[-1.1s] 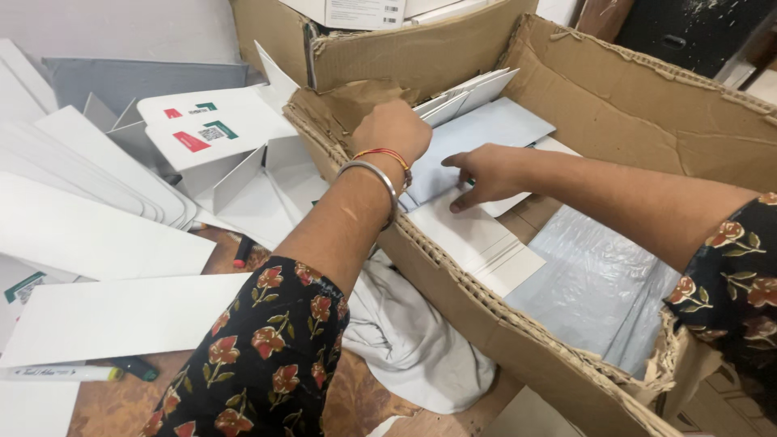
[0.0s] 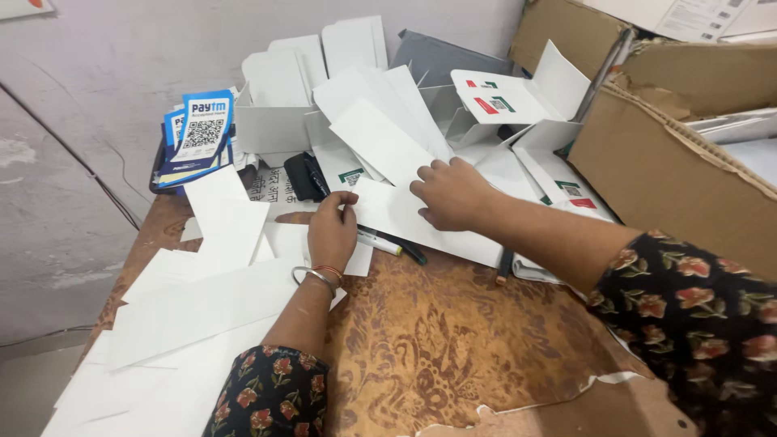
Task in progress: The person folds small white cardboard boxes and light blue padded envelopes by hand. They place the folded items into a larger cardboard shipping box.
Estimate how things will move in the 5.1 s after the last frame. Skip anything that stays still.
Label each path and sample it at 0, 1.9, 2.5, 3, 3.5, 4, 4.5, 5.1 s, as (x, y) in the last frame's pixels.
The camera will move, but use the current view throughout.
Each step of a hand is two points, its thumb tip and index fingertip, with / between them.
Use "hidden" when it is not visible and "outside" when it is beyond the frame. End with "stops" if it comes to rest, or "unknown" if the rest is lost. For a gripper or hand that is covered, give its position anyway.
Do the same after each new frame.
light blue padded envelope: (447, 63) hidden (408, 198) (385, 198) (362, 189) (384, 203) (376, 204) (384, 209)
long white cardboard strip: (425, 225) (399, 202) (409, 232) stops
left hand: (349, 202)/(353, 195) (354, 202)/(335, 177) (379, 254)/(360, 226) (364, 258)/(359, 240) (313, 215)/(300, 207) (301, 206)/(283, 204) (283, 200)/(249, 194) (371, 233)/(355, 202)

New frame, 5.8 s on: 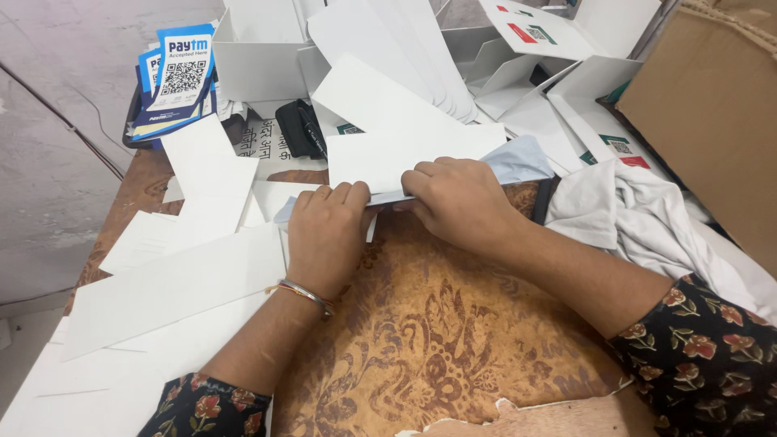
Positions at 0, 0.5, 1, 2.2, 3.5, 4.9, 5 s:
light blue padded envelope: (398, 194) (399, 164) (429, 129) outside outside hidden hidden
long white cardboard strip: (410, 151) (410, 151) (410, 151) (410, 151) (490, 226) (475, 223) (475, 223)
left hand: (375, 207)/(360, 205) (330, 187)/(301, 188) (325, 163)/(307, 166) outside (571, 169)/(568, 147) (419, 175)/(406, 173) (423, 173)/(400, 165)
right hand: (407, 203)/(421, 193) (481, 147)/(492, 130) (539, 56)/outside outside outside (422, 176)/(440, 138) (422, 177)/(436, 142)

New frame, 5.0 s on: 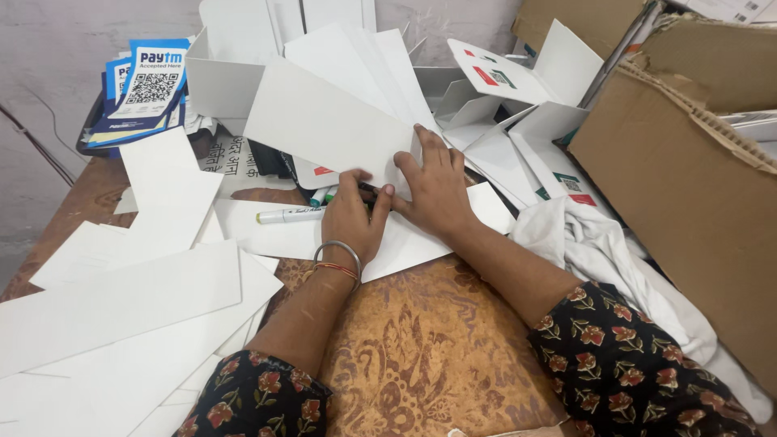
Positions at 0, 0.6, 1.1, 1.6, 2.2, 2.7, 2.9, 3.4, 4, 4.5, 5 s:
white rectangular card: (331, 125) (340, 172) (343, 178) (316, 218) stops
folded white card with QR code: (498, 161) (469, 138) (475, 141) (388, 165) (370, 182) (372, 182) (372, 181) (375, 182) (382, 186) (386, 194) (385, 192)
folded white card with QR code: (552, 165) (552, 165) (552, 165) (552, 165) (552, 165) (538, 151) (535, 150) (509, 158) (426, 168) (398, 184) (393, 183)
left hand: (387, 190)/(364, 181) (355, 193)/(336, 173) (364, 198)/(356, 179) (395, 198)/(322, 144) (357, 183)/(331, 157) (358, 180)/(335, 156) (359, 180)/(338, 156) (362, 181)/(338, 156) (378, 189)/(347, 154) (391, 203)/(364, 160) (379, 190)/(358, 157)
right hand: (386, 194)/(401, 159) (497, 144)/(494, 132) (477, 128)/(475, 122) (389, 149)/(380, 131) (488, 142)/(511, 128) (509, 172)/(546, 152) (510, 168)/(545, 150) (500, 181)/(527, 154) (426, 204)/(409, 147) (406, 216)/(376, 175) (410, 221)/(386, 174)

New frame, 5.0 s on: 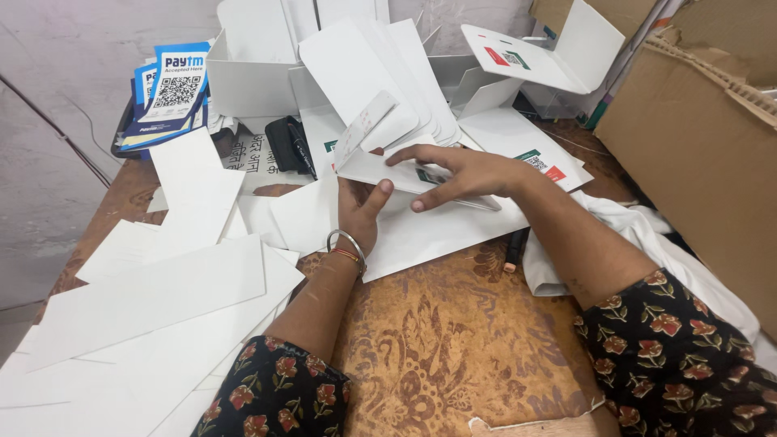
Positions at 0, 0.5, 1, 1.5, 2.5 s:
folded white card with QR code: (396, 185) (361, 170) (364, 173) (365, 174) (343, 180)
folded white card with QR code: (401, 174) (368, 162) (369, 166) (369, 167) (341, 176)
folded white card with QR code: hidden hidden (474, 93) (481, 95) (350, 155)
left hand: (389, 182)/(367, 151) (350, 169)/(339, 150) (346, 167)/(338, 151) (341, 167)/(338, 152) (284, 177)/(343, 161)
right hand: (419, 212)/(395, 166) (441, 203)/(417, 165) (447, 130)/(472, 90) (487, 108)/(505, 78) (455, 165)/(452, 149)

